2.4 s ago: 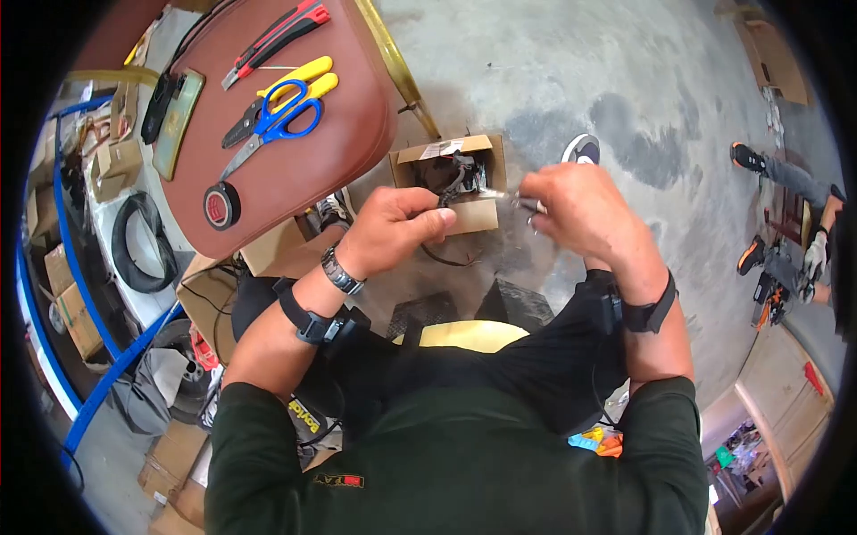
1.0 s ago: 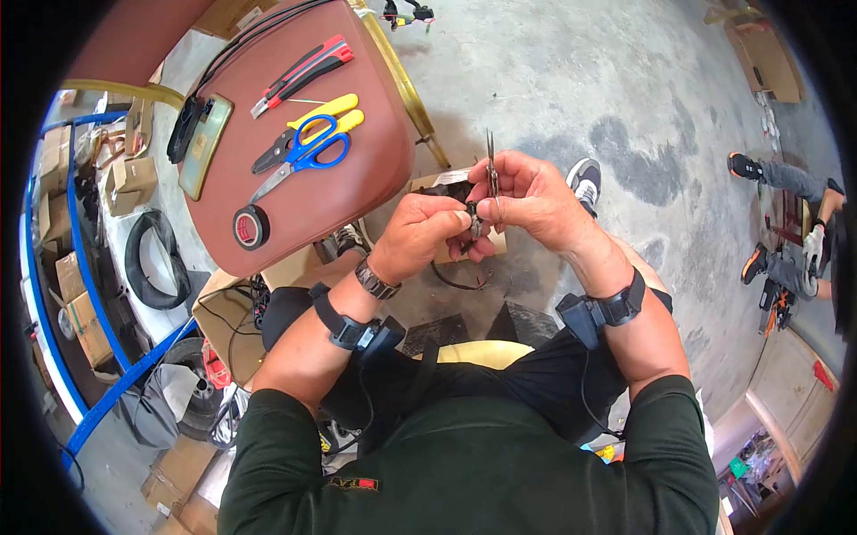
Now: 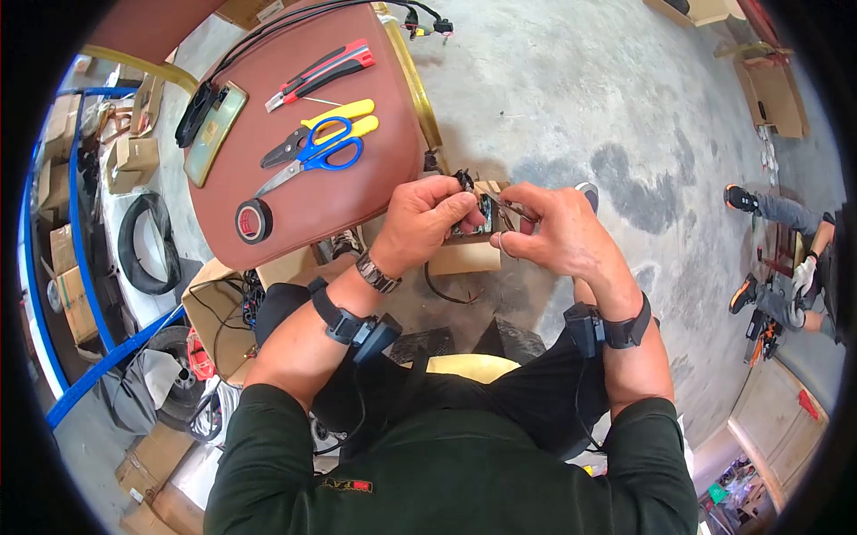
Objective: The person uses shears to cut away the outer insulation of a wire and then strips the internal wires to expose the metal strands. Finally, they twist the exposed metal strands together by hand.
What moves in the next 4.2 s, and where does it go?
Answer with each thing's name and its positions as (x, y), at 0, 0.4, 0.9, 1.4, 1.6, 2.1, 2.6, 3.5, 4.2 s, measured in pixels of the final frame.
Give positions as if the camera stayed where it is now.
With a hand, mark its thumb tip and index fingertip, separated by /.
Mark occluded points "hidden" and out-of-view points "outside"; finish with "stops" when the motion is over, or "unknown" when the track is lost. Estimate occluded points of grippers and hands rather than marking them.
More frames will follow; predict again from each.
small silver scissors: (505, 210) (503, 213) (498, 217) (489, 210) (490, 210) (483, 199) (474, 209) (517, 221) (385, 372)
short black cable with connectors: (427, 267) (433, 265) (438, 272) (439, 264) (443, 258) (454, 254) (450, 255) (416, 304) (362, 405)
left hand: (470, 197)/(475, 207) (474, 199)/(477, 210) (474, 206)/(467, 214) (469, 205)/(467, 218) (466, 205)/(472, 220) (461, 204)/(469, 210) (452, 213)/(457, 218) (443, 232)/(453, 236) (363, 353)/(375, 372)
right hand: (504, 243)/(508, 204) (503, 240)/(509, 206) (500, 248)/(508, 221) (496, 234)/(513, 214) (500, 233)/(512, 209) (500, 226)/(510, 201) (493, 236)/(501, 213) (511, 254)/(516, 225) (388, 401)/(376, 380)

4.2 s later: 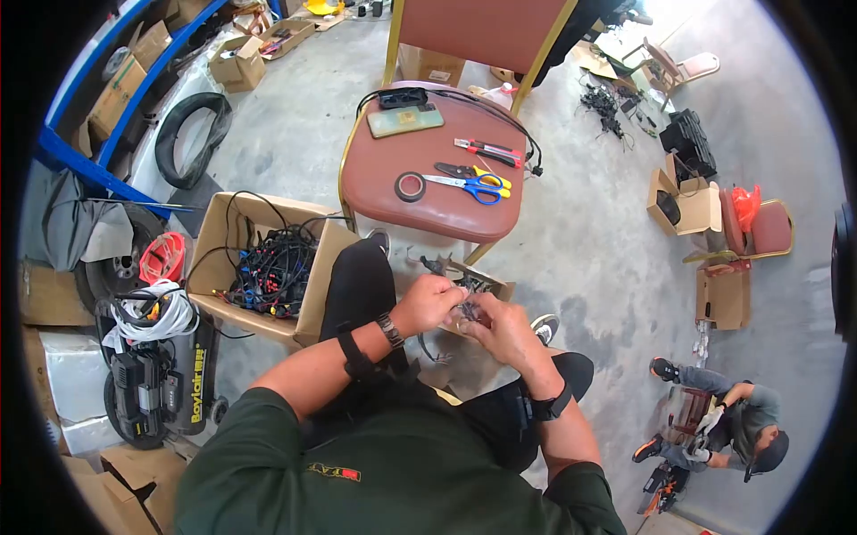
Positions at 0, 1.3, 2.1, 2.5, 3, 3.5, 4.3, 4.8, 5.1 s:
small silver scissors: (469, 310) (449, 199) stops
short black cable with connectors: (422, 337) (403, 339) (465, 393) (468, 383) (468, 387) (480, 356) (495, 350) (492, 359) (490, 365)
left hand: (465, 290)/(455, 312) (447, 293)/(444, 309) (459, 332)/(465, 336) (464, 335)/(466, 346) (458, 327)/(464, 340) (460, 324)/(459, 329) (483, 329)/(475, 327) (479, 332)/(473, 331) (469, 341)/(463, 342)
right hand: (468, 326)/(471, 307) (463, 265)/(463, 247) (463, 365)/(458, 356) (465, 364)/(460, 361) (467, 362)/(462, 358) (482, 361)/(475, 360) (499, 351)/(483, 344) (497, 353)/(486, 364) (494, 365)/(486, 375)

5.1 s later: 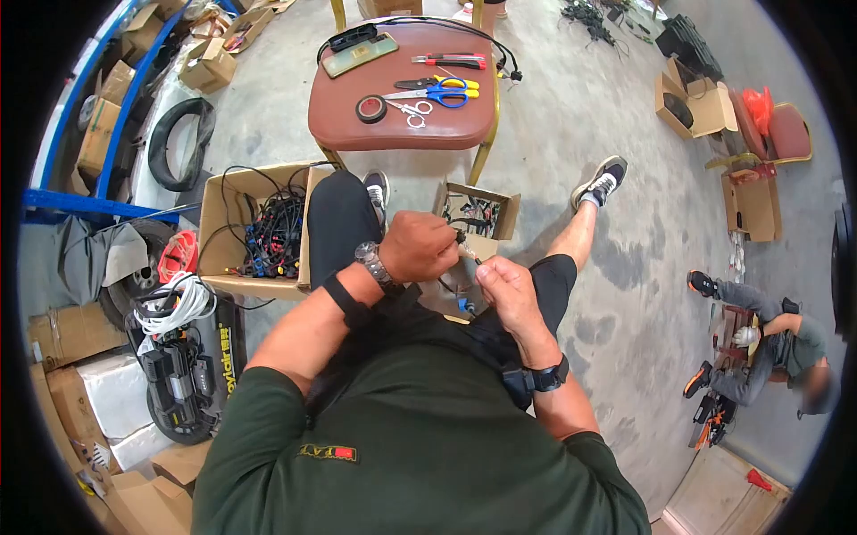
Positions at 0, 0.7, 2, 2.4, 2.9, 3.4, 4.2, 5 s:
short black cable with connectors: (477, 267) (470, 264) (476, 257) (471, 262) (457, 254) (457, 258) stops
left hand: (449, 243)/(440, 244) (454, 263)/(449, 258) (454, 282)/(442, 284) (443, 292)/(440, 289) (446, 289)/(448, 294) (449, 288)/(449, 297) (441, 286)/(432, 285) (433, 293)/(423, 288)
right hand: (481, 266)/(476, 280) (471, 271)/(464, 271) (462, 282)/(464, 295) (458, 295)/(462, 305) (458, 294)/(463, 295) (460, 298)/(461, 296) (455, 295)/(462, 296) (449, 309)/(456, 314)

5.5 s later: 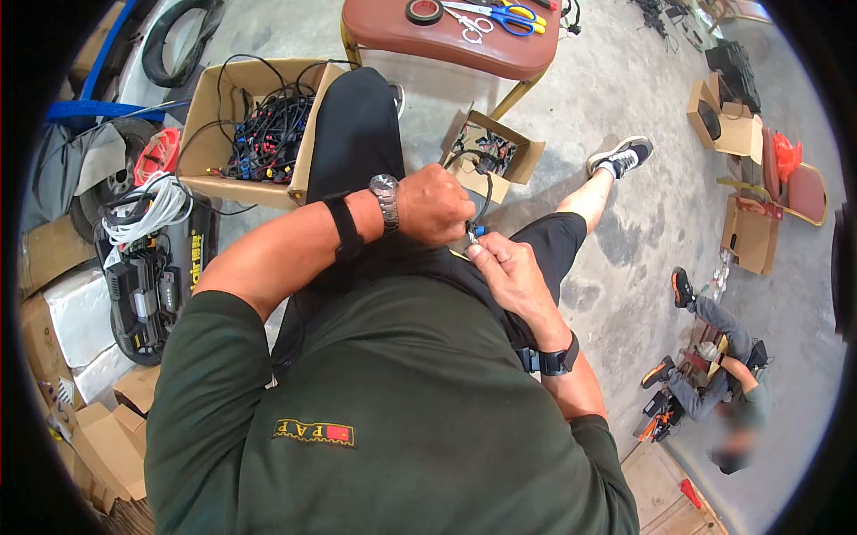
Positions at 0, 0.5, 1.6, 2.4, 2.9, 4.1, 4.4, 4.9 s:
short black cable with connectors: (489, 194) (491, 217) (486, 208) (487, 188) (515, 217) (502, 157) stops
left hand: (456, 222)/(448, 215) (473, 209)/(470, 208) (479, 208)/(472, 208) (470, 212)/(465, 207) (505, 221)/(494, 220) (515, 222)/(491, 228) (511, 226)/(486, 234) (518, 238)/(495, 246)
right hand: (475, 249)/(480, 255) (508, 226)/(498, 242) (498, 219)/(490, 239) (497, 229)/(491, 250) (534, 223)/(523, 243) (514, 158)/(526, 164) (512, 160)/(522, 166) (516, 162)/(523, 171)

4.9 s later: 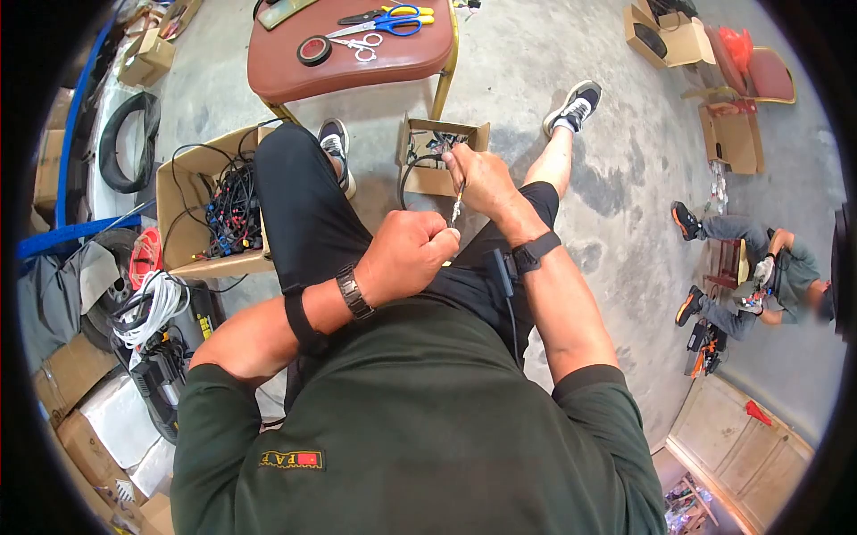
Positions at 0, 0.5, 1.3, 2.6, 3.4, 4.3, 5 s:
small silver scissors: (362, 47) (362, 47) (362, 47) (350, 45) (428, 158) (479, 169) (477, 178)
short black cable with connectors: (428, 158) (436, 156) (430, 153) (370, 98) (411, 201) (446, 172) (444, 180)
left hand: (454, 234)/(438, 249) (454, 233)/(434, 246) (347, 136)/(372, 157) (375, 98)/(392, 104) (430, 156)/(436, 162) (460, 162)/(461, 177) (464, 173)/(457, 189)
right hand: (446, 157)/(459, 163) (463, 146)/(473, 153) (451, 175)/(452, 178) (365, 49)/(356, 37) (432, 177)/(428, 157) (475, 191)/(481, 161) (476, 201)/(481, 165)

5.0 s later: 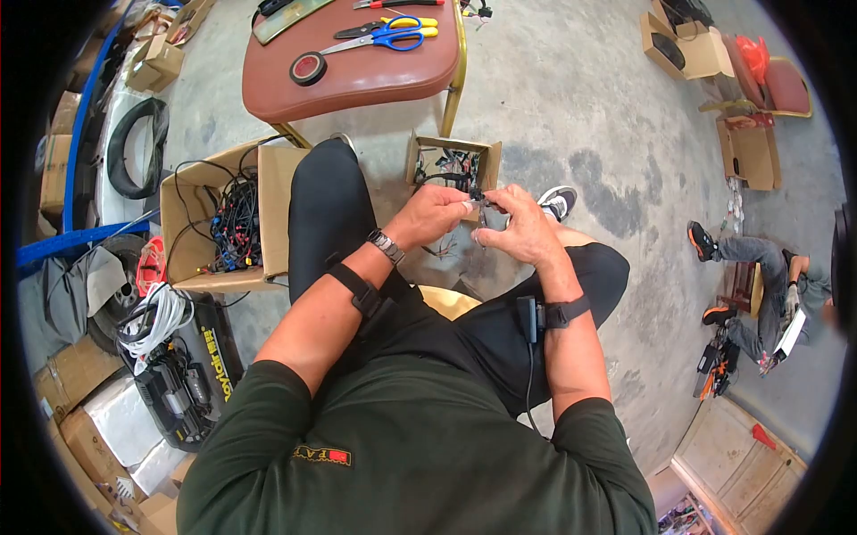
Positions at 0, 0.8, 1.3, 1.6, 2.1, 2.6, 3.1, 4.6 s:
left hand: (468, 207)/(460, 224) (463, 201)/(466, 203) (463, 204)/(465, 208) (464, 202)/(467, 203) (459, 195)/(461, 200) (459, 191)/(461, 195) (459, 195)/(461, 197) (462, 204)/(465, 206)
right hand: (481, 236)/(488, 196) (481, 234)/(487, 224) (479, 239)/(489, 225) (477, 237)/(494, 216) (474, 241)/(490, 209) (483, 228)/(496, 212) (481, 236)/(490, 203) (482, 238)/(497, 223)

